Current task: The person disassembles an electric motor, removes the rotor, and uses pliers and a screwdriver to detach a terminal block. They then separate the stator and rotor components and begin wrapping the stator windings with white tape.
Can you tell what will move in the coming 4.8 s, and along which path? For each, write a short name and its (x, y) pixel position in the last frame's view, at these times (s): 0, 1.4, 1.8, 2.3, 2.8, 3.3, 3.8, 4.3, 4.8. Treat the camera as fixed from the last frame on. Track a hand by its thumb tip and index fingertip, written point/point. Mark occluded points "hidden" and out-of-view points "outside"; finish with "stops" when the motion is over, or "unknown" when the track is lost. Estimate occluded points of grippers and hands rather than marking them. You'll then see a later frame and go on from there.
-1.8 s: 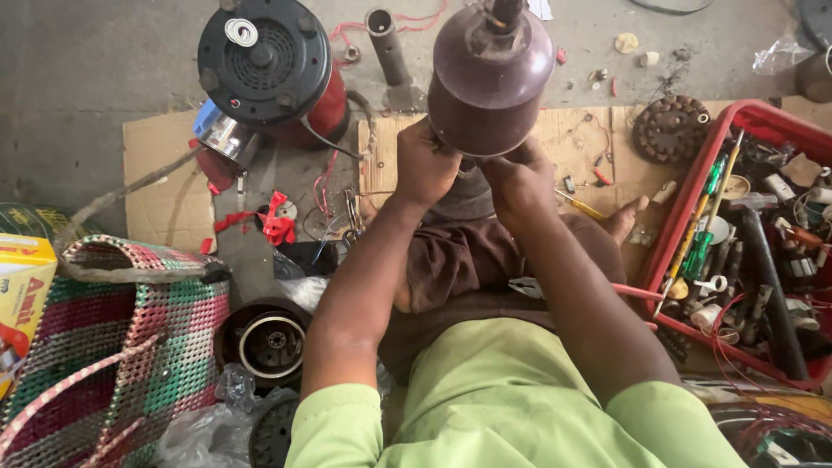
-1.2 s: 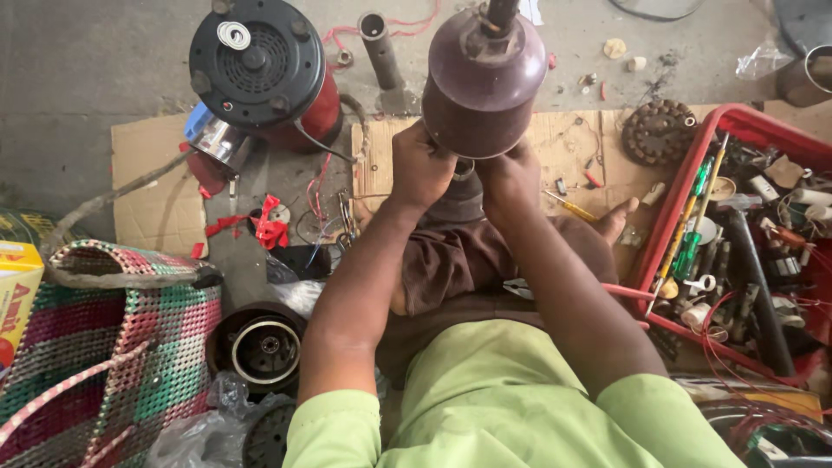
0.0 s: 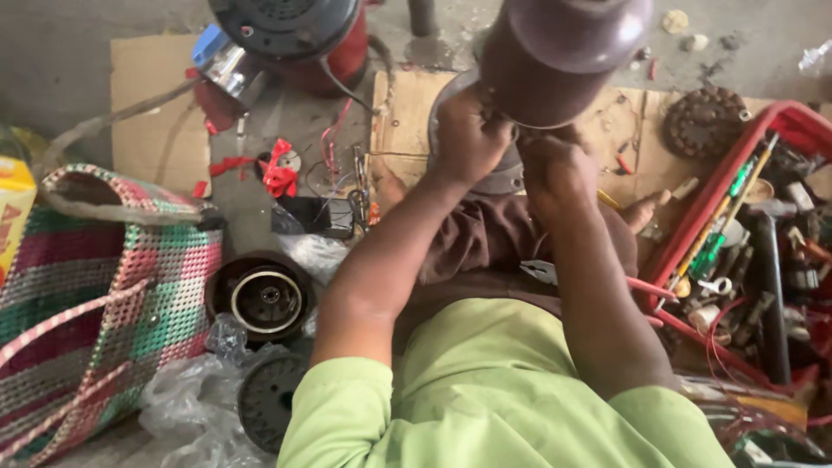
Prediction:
purple fan canopy and rod assembly: (556, 49) (561, 29) (565, 27) (565, 25) (561, 26) (556, 36) (556, 36) (556, 35) outside
left hand: (515, 102)/(512, 102) (516, 89)/(499, 102) (500, 110)/(506, 96) (495, 95)/(499, 89) (476, 81)/(481, 75) (411, 157)/(420, 142) (429, 236)/(445, 238) (449, 225)/(454, 233) (432, 211)/(431, 219)
right hand: (531, 132)/(537, 97) (522, 132)/(525, 111) (528, 111)/(529, 118) (552, 119)/(550, 113) (552, 148)/(551, 136) (526, 198)/(522, 178) (438, 280)/(431, 265) (519, 101)/(522, 97) (541, 43)/(547, 13)

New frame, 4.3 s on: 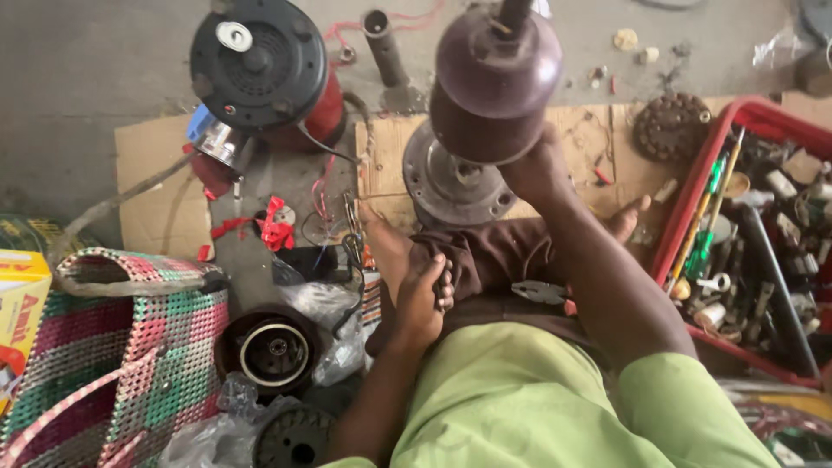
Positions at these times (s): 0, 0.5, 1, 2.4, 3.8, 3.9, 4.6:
purple fan canopy and rod assembly: (494, 81) (520, 16) (354, 120) (356, 196) (424, 129) stops
round grey fan motor: (458, 175) (458, 175) (458, 175) (458, 175) (461, 178) (456, 180) (437, 173)
small yellow-handled screwdriver: (580, 205) (580, 205) (580, 205) (580, 205) (558, 205) (555, 205) (554, 198)
white terminal block with ring clip: hidden (474, 142) (474, 142) (474, 142) (458, 159) (454, 160) (446, 166)
left hand: (440, 257)/(446, 264) (420, 246)/(420, 254) (402, 222)/(386, 198) (326, 241)/(318, 234) (474, 188)/(439, 159) (463, 180)/(430, 158) (431, 173)/(444, 152)
right hand: (485, 134)/(488, 130) (489, 84)/(490, 58) (425, 172)/(419, 167) (424, 233)/(427, 212) (565, 207)/(571, 198) (562, 203)/(568, 197) (556, 170)/(555, 168)

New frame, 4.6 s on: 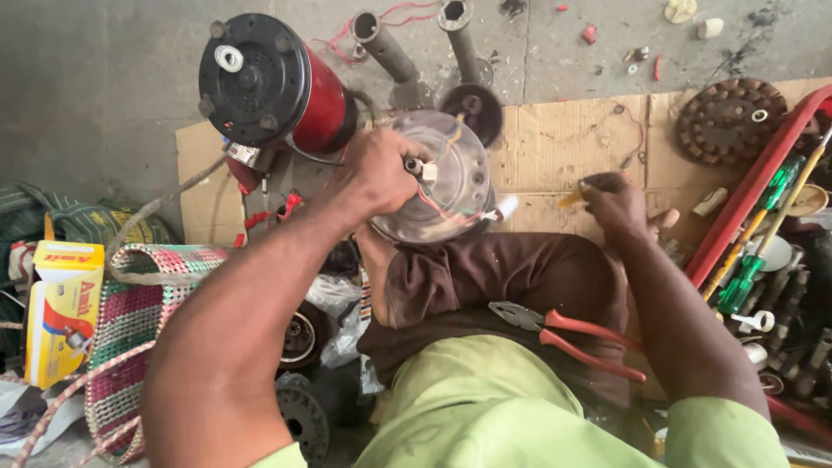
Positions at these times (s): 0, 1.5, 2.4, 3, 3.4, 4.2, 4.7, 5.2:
purple fan canopy and rod assembly: (471, 112) (471, 112) (517, 205) (467, 300) stops
small yellow-handled screwdriver: (572, 199) (468, 196) (551, 192) (518, 275) (498, 196) (472, 198) (466, 197) (467, 193)
white terminal block with ring clip: (429, 172) (425, 180) (424, 154) (431, 169) (432, 172) (426, 172) stops
left hand: (418, 177)/(433, 154) (435, 197)/(433, 141) (434, 178)/(424, 129) (449, 183)/(423, 148) (439, 186)/(427, 146) (440, 181)/(438, 147) (441, 178)/(438, 146) (438, 175)/(430, 140)
right hand: (570, 170)/(573, 166) (468, 218)/(465, 196) (519, 199)/(552, 175) (514, 290)/(531, 257) (501, 221)/(504, 190) (487, 212)/(483, 196) (476, 205)/(471, 191) (462, 198)/(474, 184)

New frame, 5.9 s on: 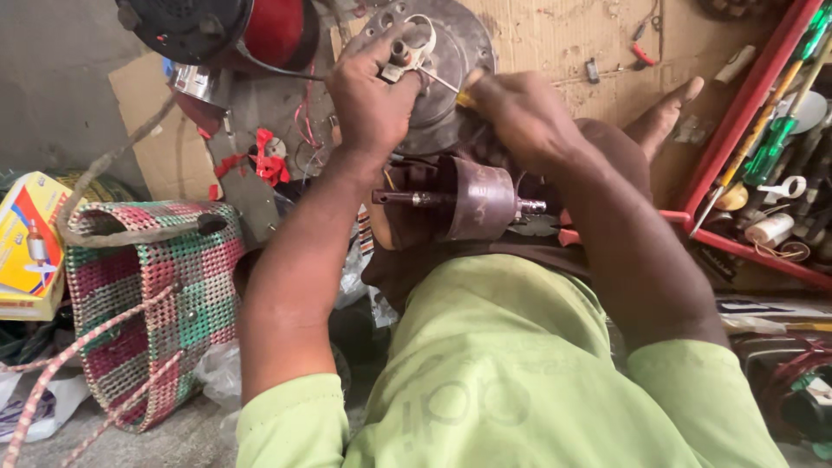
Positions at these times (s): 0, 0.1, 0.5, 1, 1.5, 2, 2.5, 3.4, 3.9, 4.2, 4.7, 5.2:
small yellow-handled screwdriver: (459, 94) (451, 86) (454, 84) (471, 81) (467, 81) (467, 79) (484, 78) (485, 83) (485, 89) (463, 94) (444, 91) (458, 90)
white terminal block with ring clip: (398, 69) (396, 70) (400, 69) (405, 67) (408, 67) (411, 66) (414, 63) (420, 63) (421, 63) (410, 67) (391, 71) (392, 72)
left hand: (418, 73)/(408, 24) (417, 72)/(408, 24) (425, 73)/(409, 21) (435, 77)/(417, 24) (442, 75)/(418, 15) (445, 76)/(423, 19) (449, 73)/(424, 17) (451, 70)/(429, 16) (445, 68)/(428, 13) (435, 72)/(417, 28) (415, 77)/(403, 34) (416, 79)/(403, 35)
right hand: (469, 85)/(466, 112) (463, 89)/(468, 107) (470, 88)/(471, 96) (458, 87)/(476, 70) (485, 69)/(481, 82) (478, 87)/(483, 81) (476, 91)/(490, 65) (493, 102)/(490, 77) (484, 106)/(483, 81) (477, 101)/(471, 119) (453, 94)/(460, 94) (449, 99)/(462, 77)

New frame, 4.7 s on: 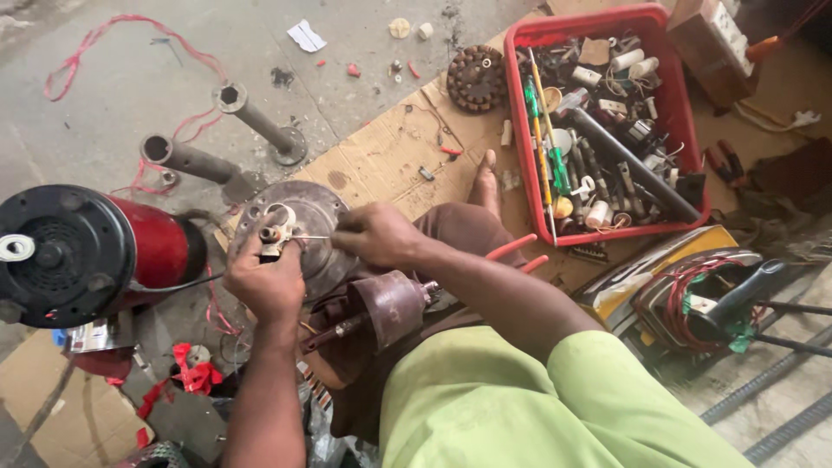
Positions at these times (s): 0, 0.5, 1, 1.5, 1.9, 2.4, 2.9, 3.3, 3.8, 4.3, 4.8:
small yellow-handled screwdriver: (322, 238) (332, 233) (333, 238) (344, 224) (348, 222) (342, 219) (328, 194) (333, 183) (338, 189) (343, 203) (349, 218)
white terminal block with ring clip: (273, 244) (274, 245) (275, 244) (287, 234) (287, 233) (291, 231) (294, 228) (297, 224) (300, 224) (292, 229) (300, 224)
left hand: (296, 239)/(270, 215) (297, 239)/(271, 216) (294, 236)/(271, 211) (304, 228)/(279, 202) (306, 227)/(280, 200) (312, 239)/(282, 235) (310, 232)/(290, 228) (316, 233)/(291, 227) (322, 235)/(297, 221) (287, 249)/(297, 244) (326, 230)/(290, 228)
right hand: (329, 237)/(336, 234) (328, 242)/(331, 222) (335, 232)/(343, 239) (353, 232)/(357, 221) (348, 229)/(348, 205) (361, 229)/(353, 221) (313, 221)/(316, 226) (319, 221)/(323, 218) (323, 217)/(324, 215) (332, 249)/(329, 239) (365, 224)/(359, 214)

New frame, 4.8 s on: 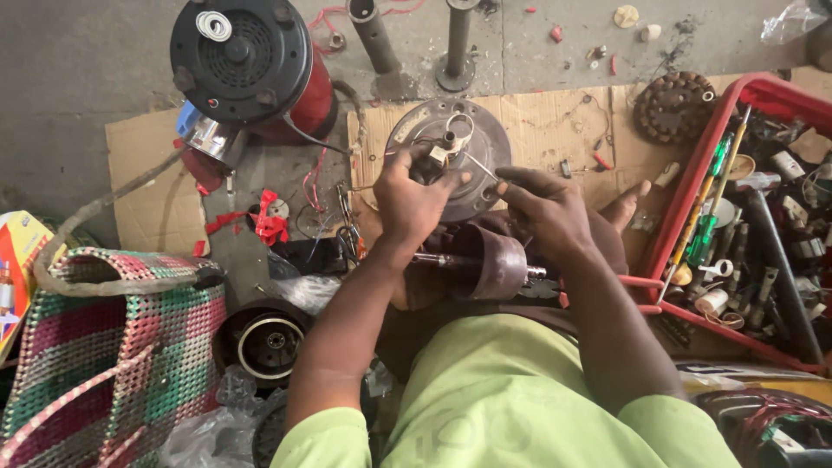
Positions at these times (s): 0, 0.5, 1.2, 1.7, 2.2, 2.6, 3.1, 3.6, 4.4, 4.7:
small yellow-handled screwdriver: (489, 173) (487, 171) (488, 177) (487, 172) (485, 167) (487, 171) (491, 170) (489, 127) (500, 131) (508, 125)
left hand: (461, 171)/(431, 151) (460, 163)/(432, 148) (451, 161)/(439, 149) (449, 162)/(438, 150) (451, 161)/(439, 149) (449, 160)/(436, 150) (457, 164)/(434, 149) (436, 155)/(436, 147) stops
right hand: (503, 187)/(497, 174) (503, 178)/(491, 173) (507, 174)/(492, 189) (499, 178)/(493, 194) (506, 177)/(505, 164) (499, 172)/(486, 189) (486, 188)/(484, 154) (467, 153)/(468, 155) (473, 153)/(471, 160) (473, 151)/(472, 152)

